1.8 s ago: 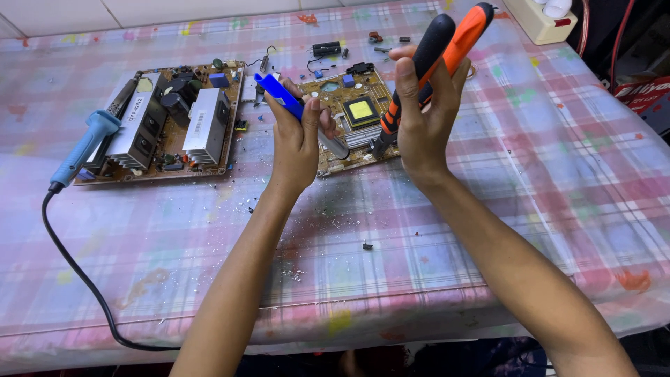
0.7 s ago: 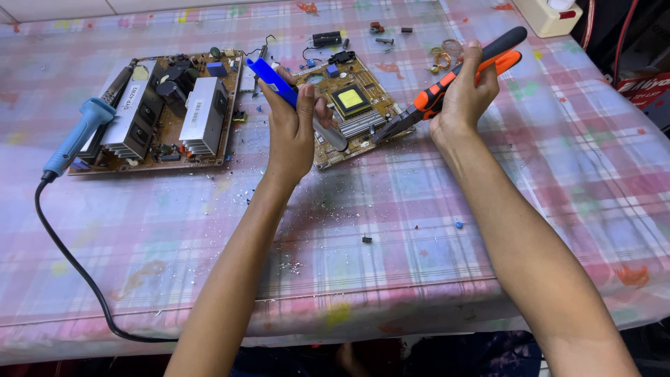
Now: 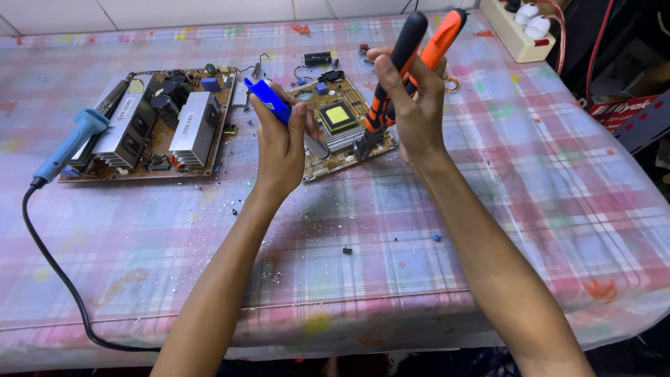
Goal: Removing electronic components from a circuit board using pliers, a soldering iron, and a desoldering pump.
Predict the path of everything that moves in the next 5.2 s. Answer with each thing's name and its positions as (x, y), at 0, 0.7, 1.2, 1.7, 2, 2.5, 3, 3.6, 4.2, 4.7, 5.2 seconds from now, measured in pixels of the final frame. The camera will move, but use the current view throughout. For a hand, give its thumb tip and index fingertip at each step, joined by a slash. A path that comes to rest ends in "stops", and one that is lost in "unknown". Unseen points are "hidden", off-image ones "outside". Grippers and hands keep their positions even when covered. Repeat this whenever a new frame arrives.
orange and black pliers: (403, 80) (420, 74) (423, 76) (407, 76) (409, 70) (410, 77) (434, 95) (394, 88) (424, 83) (387, 98) (415, 79)
blue and grey desoldering pump: (281, 111) (317, 94) (308, 95) (307, 97) (301, 99) (300, 94) (307, 94) (311, 94) (318, 96) (313, 98) (304, 97)
left hand: (299, 102)/(295, 99) (336, 86)/(329, 90) (325, 86)/(316, 83) (325, 88)/(316, 89) (317, 88)/(309, 89) (314, 85)/(308, 83) (323, 89)/(318, 85) (327, 90)/(321, 85) (334, 93)/(329, 88) (329, 94)/(322, 89) (320, 90)/(312, 90)
right hand: (379, 60)/(368, 58) (407, 57)/(394, 60) (417, 60)/(404, 54) (383, 70)/(377, 47) (399, 68)/(396, 39) (387, 70)/(397, 55) (441, 73)/(448, 78) (353, 89)/(368, 80) (406, 69)/(414, 73) (343, 122)/(351, 117) (403, 97)/(403, 86)

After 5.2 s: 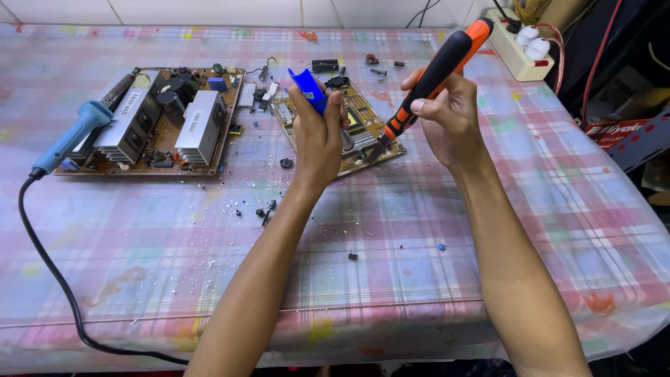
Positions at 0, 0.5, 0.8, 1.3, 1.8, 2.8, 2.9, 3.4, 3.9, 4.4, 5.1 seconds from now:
orange and black pliers: (429, 89) (430, 90) (418, 94) (415, 92) (415, 90) (431, 94) (433, 93) (423, 98) (419, 96) (434, 101) (437, 106)
blue and grey desoldering pump: (318, 101) (311, 104) (310, 103) (319, 106) (317, 105) (317, 102) (316, 102) (337, 106) (319, 103) (332, 104) (326, 102)
left hand: (335, 95)/(326, 95) (325, 92)/(317, 91) (325, 92)/(316, 93) (337, 97)/(326, 94) (331, 99)/(326, 93) (329, 95)/(324, 90) (328, 94)/(323, 89) (354, 102)/(344, 98) (333, 96)/(327, 92) (348, 103)/(341, 97) (342, 100)/(336, 98)
right hand: (416, 106)/(416, 96) (425, 113)/(412, 95) (412, 110)/(399, 81) (395, 112)/(405, 78) (380, 101)/(390, 82) (425, 103)/(408, 83) (433, 107)/(410, 82) (396, 111)/(397, 75) (388, 112)/(396, 94) (415, 89)/(427, 88) (442, 83)/(444, 83)

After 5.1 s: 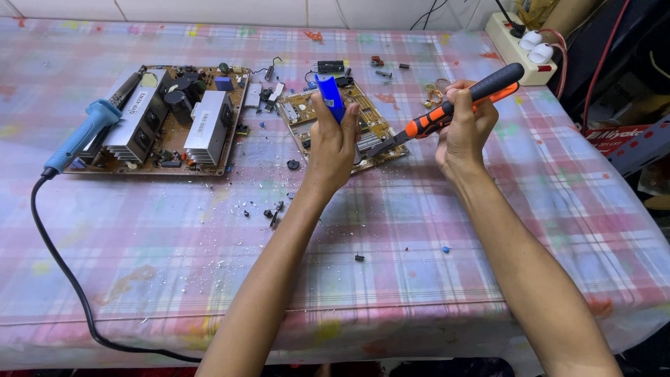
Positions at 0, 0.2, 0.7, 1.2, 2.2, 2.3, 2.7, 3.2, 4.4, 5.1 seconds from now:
orange and black pliers: (444, 112) (443, 114) (451, 115) (487, 91) (461, 103) (450, 104) (436, 106) (432, 106) (447, 123) (476, 115)
small dark cylindrical capacitor: (368, 155) (368, 156) (375, 153) (407, 132) (438, 151) stops
right hand: (449, 90)/(451, 89) (453, 89)/(452, 89) (463, 93)/(456, 95) (494, 101)/(505, 48) (445, 81)/(446, 82) (439, 85)/(432, 89) (424, 93)/(416, 75) (415, 89)/(411, 79) (466, 98)/(465, 106) (506, 87)/(500, 83)

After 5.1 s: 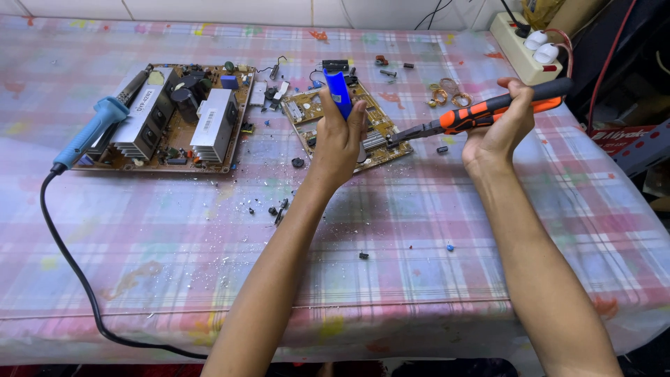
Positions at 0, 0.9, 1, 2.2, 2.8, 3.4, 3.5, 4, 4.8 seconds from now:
orange and black pliers: (482, 113) (502, 93) (500, 97) (411, 90) (398, 91) (390, 108) (394, 108) (381, 98) (390, 92)
blue and grey desoldering pump: (342, 103) (345, 107) (344, 107) (333, 104) (333, 100) (347, 104) (348, 104) (328, 103) (330, 98)
left hand: (360, 105)/(356, 99) (363, 103)/(352, 104) (361, 103)/(350, 103) (350, 102)/(338, 101) (351, 98)/(337, 97) (369, 104)/(352, 95) (372, 106)/(354, 95) (351, 99)/(334, 99) (352, 98)/(337, 96)
right hand: (512, 86)/(506, 81) (494, 76)/(502, 66) (505, 86)/(505, 76) (391, 62)/(413, 44) (373, 72)/(410, 27) (373, 102)/(396, 65) (378, 99)/(405, 75) (365, 81)/(358, 72) (385, 103)/(373, 43)

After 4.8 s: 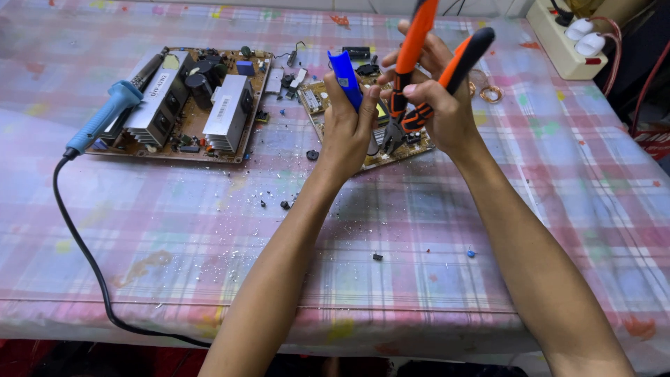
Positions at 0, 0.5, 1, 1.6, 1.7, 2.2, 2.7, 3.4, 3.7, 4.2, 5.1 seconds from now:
orange and black pliers: (417, 84) (420, 88) (437, 82) (453, 85) (453, 84) (407, 90) (425, 83) (436, 81) (445, 84) (473, 73) (454, 81)
blue and grey desoldering pump: (351, 88) (348, 89) (358, 91) (352, 90) (352, 89) (346, 87) (353, 90) (350, 87) (355, 89) (383, 106) (369, 100)
left hand: (374, 88)/(358, 86) (372, 90)/(355, 89) (382, 96)/(363, 90) (375, 93)/(360, 88) (375, 93)/(361, 86) (370, 90)/(355, 88) (378, 93)/(358, 91) (375, 91)/(358, 87) (381, 92)/(365, 87) (407, 111)/(388, 106) (394, 102)/(374, 102)
right hand: (411, 95)/(401, 28) (412, 70)/(400, 58) (442, 56)/(429, 49) (463, 60)/(451, 54) (465, 62)/(454, 55) (393, 88)/(381, 61) (422, 57)/(408, 51) (434, 57)/(425, 42) (439, 56)/(460, 41) (471, 84)/(464, 3) (450, 102)/(447, 14)

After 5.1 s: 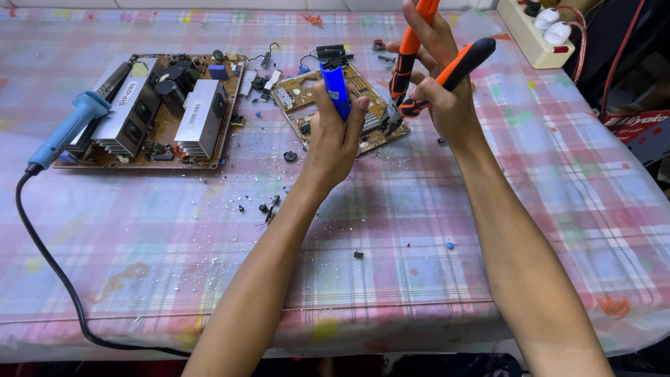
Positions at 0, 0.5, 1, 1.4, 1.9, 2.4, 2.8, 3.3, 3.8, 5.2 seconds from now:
orange and black pliers: (419, 75) (399, 83) (405, 84) (408, 86) (401, 93) (402, 92) (432, 109) (399, 105) (408, 114) (406, 118)
blue and grey desoldering pump: (338, 98) (308, 82) (335, 96) (338, 96) (365, 105) (356, 100) (356, 98) (343, 92) (345, 94) (339, 90)
small circuit board with yellow transformer: (340, 113) (344, 118) (340, 123) (342, 124) (348, 135) (348, 135) (344, 136) (335, 139) stops
left hand: (363, 99)/(344, 99) (328, 79)/(315, 74) (358, 99)/(341, 95) (360, 99)/(345, 94) (384, 113)/(372, 97) (376, 106)/(366, 93) (377, 106)/(364, 100) (365, 100)/(353, 92) (368, 102)/(353, 95) (360, 96)/(347, 91)
right hand: (416, 97)/(406, 9) (386, 92)/(380, 11) (402, 88)/(390, 8) (402, 87)/(380, 15) (390, 81)/(368, 29) (395, 104)/(370, 23) (426, 119)/(409, 50) (381, 115)/(360, 88) (386, 121)/(371, 101) (390, 131)/(369, 102)

